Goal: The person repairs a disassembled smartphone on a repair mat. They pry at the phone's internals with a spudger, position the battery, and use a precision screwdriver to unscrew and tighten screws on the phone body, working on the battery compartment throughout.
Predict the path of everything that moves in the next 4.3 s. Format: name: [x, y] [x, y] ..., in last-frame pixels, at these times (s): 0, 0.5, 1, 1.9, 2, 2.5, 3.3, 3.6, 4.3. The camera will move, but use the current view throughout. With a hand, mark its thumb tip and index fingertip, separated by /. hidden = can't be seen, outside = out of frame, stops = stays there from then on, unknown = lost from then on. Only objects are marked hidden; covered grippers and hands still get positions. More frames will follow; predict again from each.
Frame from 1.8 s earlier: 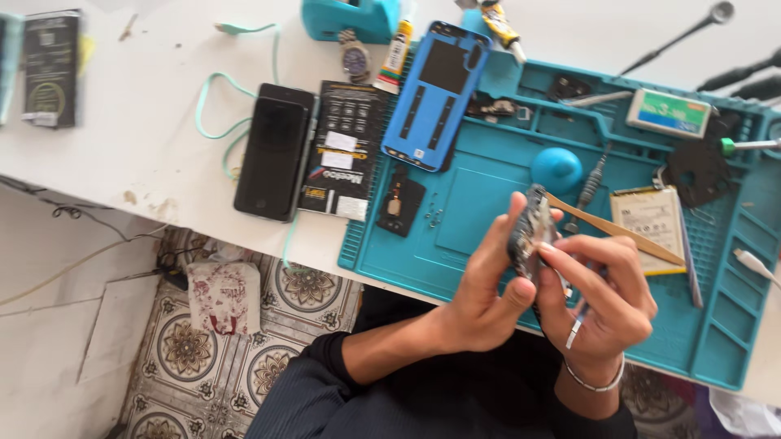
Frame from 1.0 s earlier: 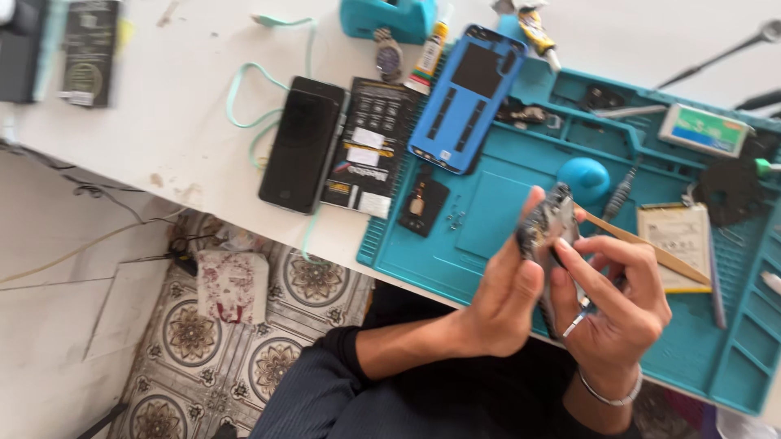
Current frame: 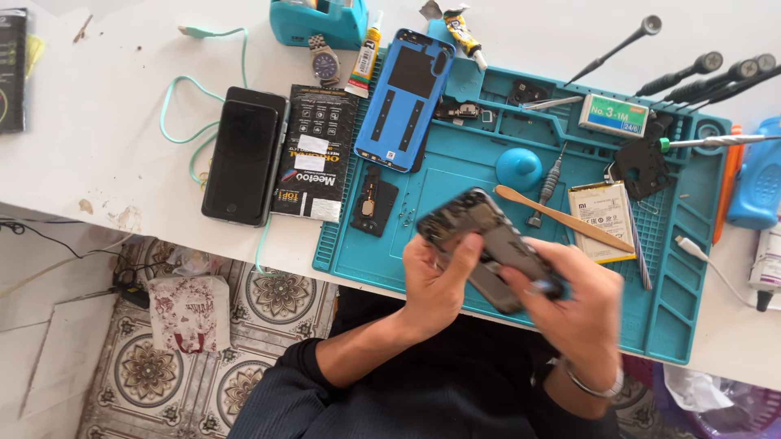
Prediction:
opened smartphone body: [488, 250] [489, 316] [463, 294] [459, 264] [469, 254] stops
blue-handled metal spudger: [553, 289] [562, 336] [508, 296] [494, 252] [507, 249] [634, 228] [626, 199] [614, 210] [623, 197]
white phone battery with yellow edge: [603, 221] [603, 221] [603, 221] [603, 221] [603, 221] [603, 221] [603, 221] [584, 213] [589, 198]
bamboo toothbrush: [565, 218] [565, 218] [565, 218] [565, 218] [565, 218] [565, 218] [565, 218] [540, 209] [526, 206]
left hand: [476, 238]/[487, 217] [443, 324]/[444, 315] [434, 319]/[410, 244] [355, 203]/[343, 187] [357, 197]/[345, 183] [374, 183]/[360, 167] [405, 212]/[393, 186] [455, 252]/[447, 216] [453, 257]/[446, 213]
right hand: [506, 271]/[525, 239] [513, 319]/[518, 301] [492, 294]/[490, 270] [497, 253]/[491, 230] [501, 253]/[503, 226] [599, 216]/[631, 210] [564, 220]/[626, 197] [554, 226]/[615, 204] [567, 205]/[617, 204]

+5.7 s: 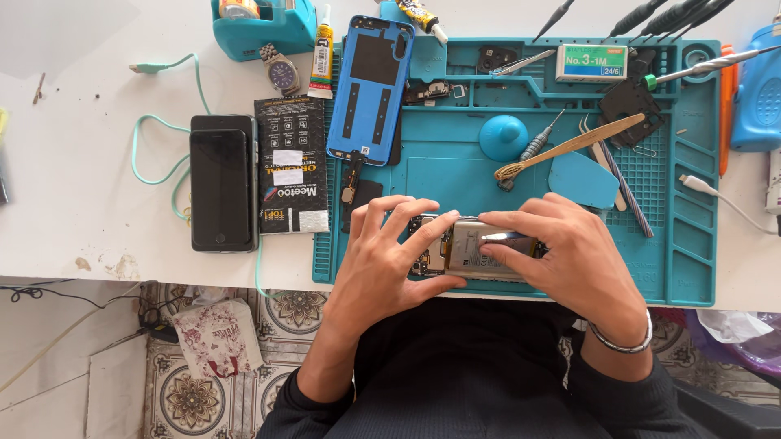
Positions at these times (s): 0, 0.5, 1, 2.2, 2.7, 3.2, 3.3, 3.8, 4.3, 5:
blue-handled metal spudger: [510, 237] [517, 241] [515, 246] [535, 245] [534, 244] [533, 245] [532, 245] [531, 245] [531, 245] [580, 248]
white phone battery with yellow edge: [491, 250] [491, 249] [485, 247] [494, 247] [491, 248] [489, 249] [488, 249] [488, 249] [489, 249] [502, 239]
left hand: [460, 287]/[453, 215] [461, 282]/[448, 217] [455, 266]/[431, 234] [463, 263]/[440, 236] [459, 259]/[439, 236] [457, 261]/[432, 241] [456, 261]/[434, 246] [456, 262]/[437, 243] [459, 262]/[440, 231] [541, 280]/[533, 236]
right hand: [488, 252]/[486, 218] [495, 262]/[501, 220] [495, 262]/[494, 219] [504, 263]/[503, 216] [500, 262]/[506, 212] [497, 261]/[507, 212] [495, 262]/[506, 211] [495, 262]/[505, 212] [501, 257]/[513, 206] [567, 243]/[559, 216]

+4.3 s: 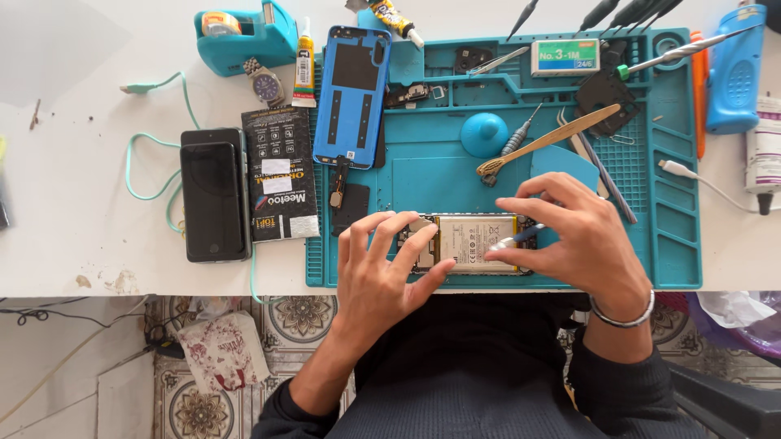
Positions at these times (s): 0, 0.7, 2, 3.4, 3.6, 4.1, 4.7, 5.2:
blue-handled metal spudger: [519, 238] [569, 238] [571, 231] [567, 234] [569, 245] [559, 260] [556, 258] [556, 254]
left hand: [450, 259]/[430, 229] [531, 272]/[521, 229] [537, 268]/[529, 229] [544, 284]/[524, 223] [542, 285]/[521, 221] [535, 284]/[511, 235] [529, 266]/[519, 226] [527, 264]/[518, 230]
right hand: [491, 251]/[499, 201] [556, 234]/[546, 208] [557, 224]/[551, 201] [551, 223]/[549, 203] [554, 234]/[543, 213] [541, 247]/[533, 230] [541, 239]/[530, 219] [558, 250]/[536, 220]

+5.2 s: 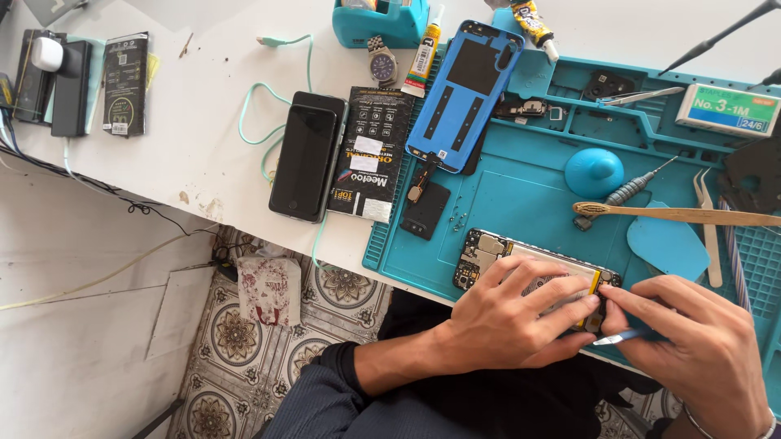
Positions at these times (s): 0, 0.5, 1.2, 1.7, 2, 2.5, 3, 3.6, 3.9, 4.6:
blue-handled metal spudger: [626, 335] [621, 338] [627, 337] [661, 365] [681, 374] [709, 369] [705, 360] [703, 358] [705, 357] [705, 346]
bamboo toothbrush: [681, 215] [681, 215] [681, 215] [681, 215] [681, 215] [694, 224] [711, 235] [699, 230] stops
silver precision screwdriver: [630, 189] [630, 189] [630, 189] [630, 189] [630, 189] [630, 189] [644, 194] stops
left hand: [588, 337]/[591, 298] [589, 333]/[592, 299] [594, 337]/[591, 303] [595, 346]/[607, 303] [602, 346]/[615, 305] [614, 293]/[626, 291] [628, 293]/[629, 287] [598, 331]/[588, 299] [603, 357]/[597, 296] [615, 368]/[606, 295]
right hand: [630, 331]/[615, 290] [619, 329]/[615, 295] [623, 325]/[616, 297] [660, 311]/[672, 325] [677, 317]/[682, 327] [694, 312]/[693, 322] [683, 304]/[689, 313] [680, 304]/[685, 311] [683, 303]/[684, 309] [681, 295]/[691, 309]

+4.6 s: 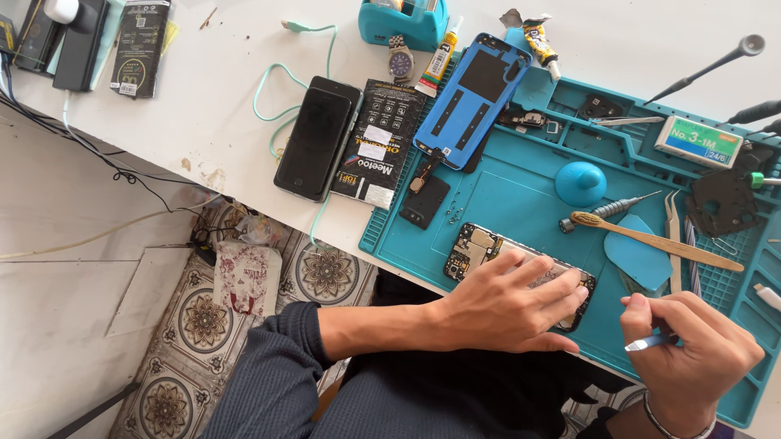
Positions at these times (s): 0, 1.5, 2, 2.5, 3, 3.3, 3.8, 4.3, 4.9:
blue-handled metal spudger: [653, 341] [646, 333] [650, 334] [655, 341] [645, 301] [637, 297] [631, 294] [626, 291] [645, 302]
small black speaker module: [422, 174] [422, 174] [422, 174] [422, 174] [422, 174] [422, 174] [422, 174] [422, 174] [505, 229]
left hand: [575, 353]/[573, 288] [576, 335]/[574, 287] [579, 334]/[575, 283] [578, 333]/[572, 287] [573, 323]/[562, 271] [579, 330]/[576, 284] [576, 330]/[579, 286] [506, 254]/[497, 215] [484, 240]/[496, 224]
right hand: [637, 295]/[644, 309] [630, 287]/[638, 304] [632, 288]/[634, 299] [640, 291]/[638, 305] [652, 296]/[643, 292] [633, 282]/[651, 301] [626, 278]/[641, 294] [626, 276]/[640, 292] [620, 290]/[643, 290]

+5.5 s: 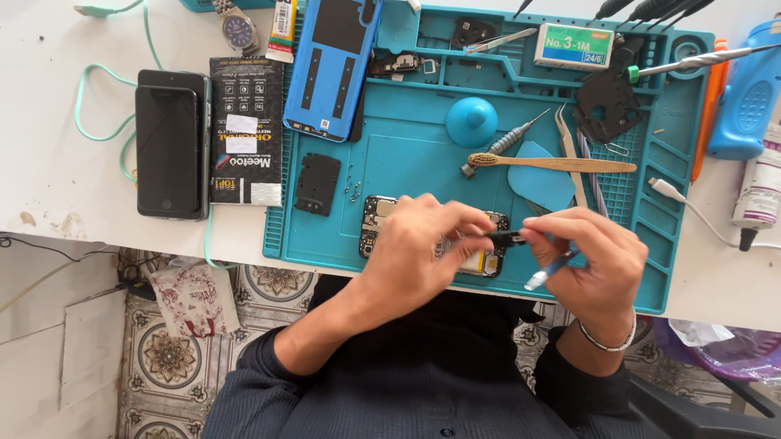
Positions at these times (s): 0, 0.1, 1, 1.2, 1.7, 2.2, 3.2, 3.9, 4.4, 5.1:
blue-handled metal spudger: [552, 268] [553, 267] [542, 284] [538, 286] [523, 265] [530, 261] [534, 310] [531, 308] [545, 293] [545, 285]
small black speaker module: [503, 237] [509, 249] [500, 254] [498, 250] [497, 246] stops
black rectangular cover plate: [317, 184] [317, 184] [317, 184] [317, 184] [317, 184] [317, 184] [317, 184] [317, 184] [317, 184] [311, 229]
left hand: [486, 249]/[489, 226] [495, 275]/[506, 233] [490, 270]/[502, 229] [488, 270]/[497, 218] [485, 273]/[494, 209] [499, 278]/[504, 216] [490, 278]/[502, 216] [484, 276]/[498, 216] [323, 241]/[284, 163] [318, 229]/[290, 187]
right hand: [521, 227]/[533, 217] [522, 226]/[535, 216] [500, 242]/[512, 228] [501, 245]/[503, 217] [492, 247]/[506, 213] [493, 246]/[517, 216] [503, 264]/[507, 253] [493, 274]/[501, 260] [502, 267]/[510, 240] [505, 257]/[514, 242]

